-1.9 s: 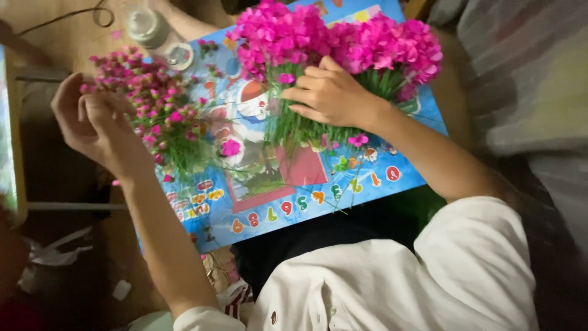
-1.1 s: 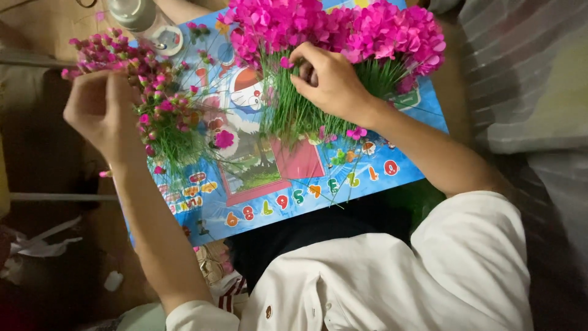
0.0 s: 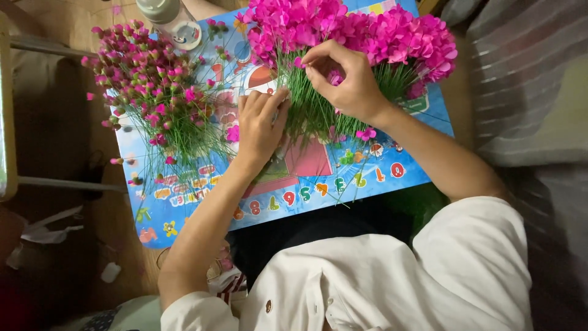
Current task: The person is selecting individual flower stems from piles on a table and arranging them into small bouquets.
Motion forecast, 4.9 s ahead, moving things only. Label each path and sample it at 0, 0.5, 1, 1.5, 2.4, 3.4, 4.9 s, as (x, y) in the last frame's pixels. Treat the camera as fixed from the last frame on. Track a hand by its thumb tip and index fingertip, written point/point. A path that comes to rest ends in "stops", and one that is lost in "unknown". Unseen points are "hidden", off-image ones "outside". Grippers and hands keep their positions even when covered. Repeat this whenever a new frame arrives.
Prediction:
pink flower on thin green stem: hidden hidden hidden hidden (350, 121) (259, 85) (292, 92)
left hand: (287, 100)/(286, 93) (276, 96)/(273, 87) (321, 126)/(318, 120) (286, 108)/(283, 108) (289, 108)/(281, 106) (253, 94)/(242, 86) (281, 115)/(287, 113)
right hand: (308, 72)/(304, 62) (322, 62)/(318, 45) (312, 63)/(311, 55) (303, 79)/(308, 85) (294, 107)/(293, 107) (328, 46)/(335, 54) (349, 18)/(354, 51)

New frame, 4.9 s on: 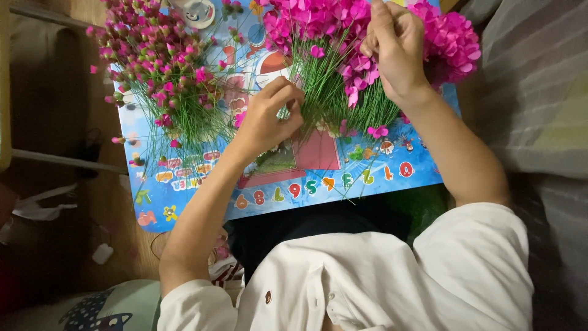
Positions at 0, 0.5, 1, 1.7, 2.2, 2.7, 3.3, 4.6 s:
pink flower on thin green stem: (308, 81) (291, 81) (231, 50) hidden hidden hidden hidden hidden
left hand: (294, 105)/(301, 102) (283, 85)/(279, 80) (219, 58)/(223, 46) (165, 42)/(159, 31) (296, 94)/(284, 101) (296, 95)/(287, 108) (315, 114)/(312, 116) (317, 118)/(311, 115)
right hand: (374, 8)/(375, 43) (376, 10)/(377, 44) (364, 21)/(366, 48) (335, 49)/(352, 71) (330, 52)/(352, 72) (320, 90)/(317, 79) (316, 67)/(327, 72) (317, 63)/(327, 70)

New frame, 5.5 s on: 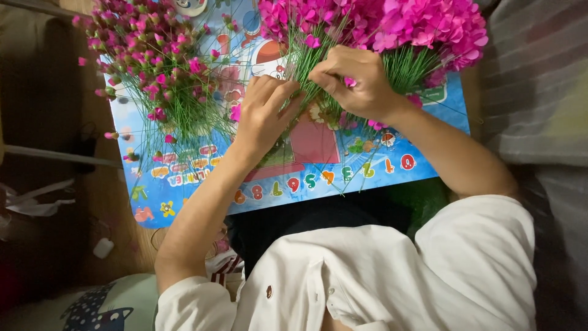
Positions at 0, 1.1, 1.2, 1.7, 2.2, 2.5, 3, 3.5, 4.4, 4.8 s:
pink flower on thin green stem: (349, 83) (271, 82) (275, 69) (294, 67) (300, 80) (305, 103) (276, 76) (245, 49) hidden hidden
left hand: (303, 91)/(295, 89) (284, 85)/(276, 73) (275, 80)/(262, 68) (283, 79)/(276, 72) (292, 87)/(297, 82) (297, 108)/(305, 107) (276, 82)/(273, 75) (238, 60)/(244, 48) (130, 24)/(140, 11) (253, 67)/(252, 63)
right hand: (315, 78)/(314, 80) (330, 55)/(338, 63) (351, 33)/(358, 43) outside/(401, 33) outside/(400, 33) outside/(393, 33) outside/(386, 35) (367, 6)/(365, 32) (329, 129)/(339, 116) (320, 120)/(335, 112)

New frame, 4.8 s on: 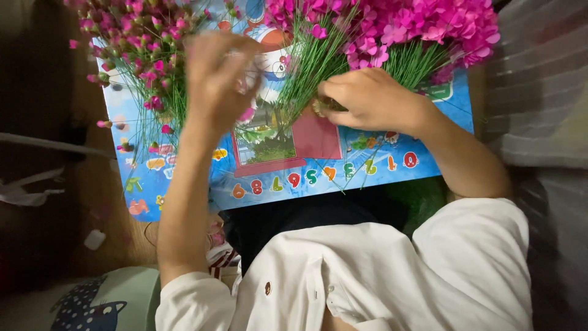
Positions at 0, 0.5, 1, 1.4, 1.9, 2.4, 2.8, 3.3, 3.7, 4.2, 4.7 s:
left hand: (257, 57)/(257, 52) (315, 92)/(312, 80) (301, 79)/(297, 80) (306, 80)/(298, 86) (305, 82)/(302, 89) (299, 80)/(301, 89) (301, 81)/(301, 90) (299, 80)/(301, 89) (300, 80)/(302, 88) (296, 74)/(299, 83) (304, 81)/(302, 78)
right hand: (324, 115)/(339, 107) (310, 96)/(313, 89) (349, 39)/(350, 48) (344, 41)/(348, 49) (341, 33)/(347, 41) (345, 37)/(346, 48) (361, 13)/(362, 20) (364, 3)/(371, 10) (361, 3)/(362, 6) outside/(371, 20) (365, 2)/(376, 6)

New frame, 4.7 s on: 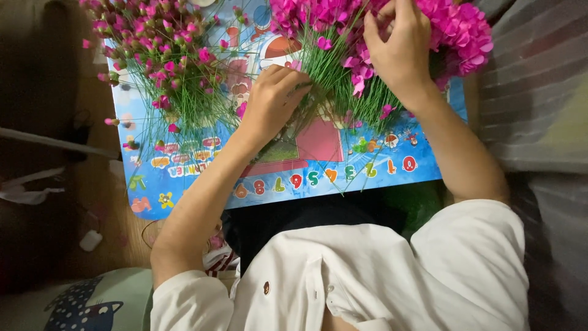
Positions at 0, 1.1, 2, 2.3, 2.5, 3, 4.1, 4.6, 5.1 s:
pink flower on thin green stem: hidden hidden (364, 100) (428, 24) (419, 79) (377, 82) (247, 85) (294, 52) (305, 71)
left hand: (308, 86)/(307, 83) (304, 80)/(308, 84) (312, 87)/(312, 85) (306, 81)/(304, 86) (306, 81)/(302, 81) (310, 85)/(306, 78) (299, 83)/(288, 71) (279, 66)/(269, 56) (301, 79)/(295, 73)
right hand: (367, 14)/(378, 17) (353, 30)/(343, 26) (364, 45)/(359, 47) (376, 40)/(376, 48) (337, 76)/(338, 81) (307, 96)/(314, 84) (324, 80)/(322, 79) outside/(407, 27) outside/(437, 33)

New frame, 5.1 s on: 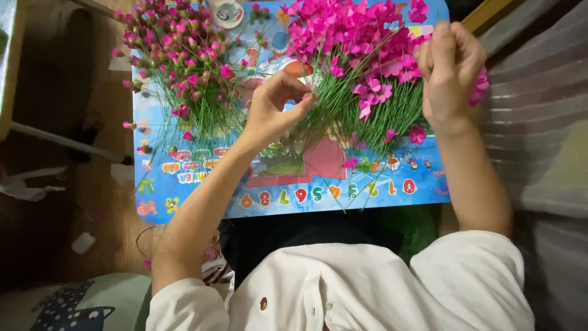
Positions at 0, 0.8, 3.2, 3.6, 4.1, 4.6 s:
pink flower on thin green stem: (317, 92) (328, 119) hidden hidden hidden hidden
left hand: (314, 99)/(308, 93) (317, 114)/(322, 118) (216, 47)/(225, 21) (344, 126)/(351, 120) (327, 117)/(319, 101) (315, 105)/(316, 95)
right hand: (439, 29)/(438, 68) (441, 67)/(433, 98) (356, 172)/(354, 161) (344, 141)/(346, 132) (339, 125)/(345, 118) (324, 132)/(324, 131)

